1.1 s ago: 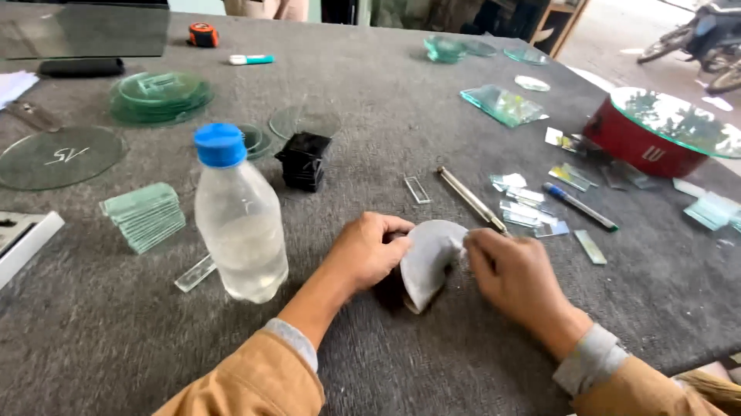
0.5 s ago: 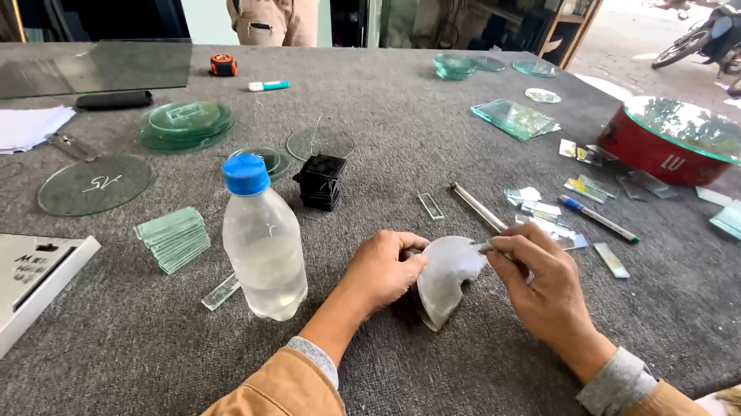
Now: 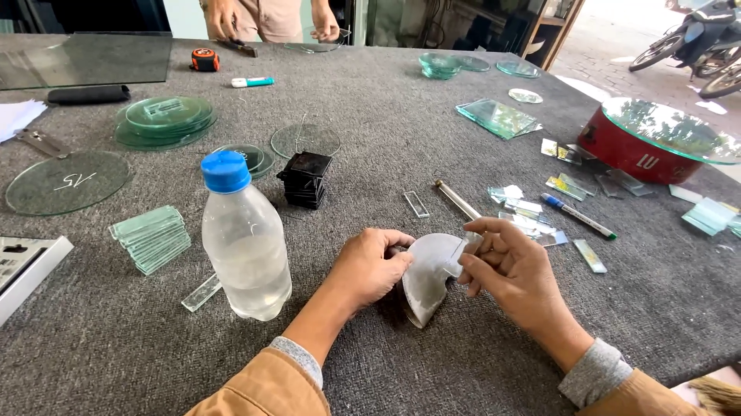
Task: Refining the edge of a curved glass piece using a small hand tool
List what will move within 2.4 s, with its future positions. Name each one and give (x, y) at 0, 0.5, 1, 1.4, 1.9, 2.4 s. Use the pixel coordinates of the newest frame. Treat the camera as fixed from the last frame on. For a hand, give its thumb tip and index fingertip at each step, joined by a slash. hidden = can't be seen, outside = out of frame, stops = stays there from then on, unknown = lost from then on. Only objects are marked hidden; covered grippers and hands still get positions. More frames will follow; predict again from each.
small clear glass strip: (467, 254) (436, 282) (453, 275) (455, 262) (439, 275) (463, 267)
right hand: (462, 262)/(464, 228) (454, 272)/(453, 274) (463, 278)/(467, 295) (456, 268)/(447, 258) (449, 280)/(440, 274) (469, 277)/(460, 269)

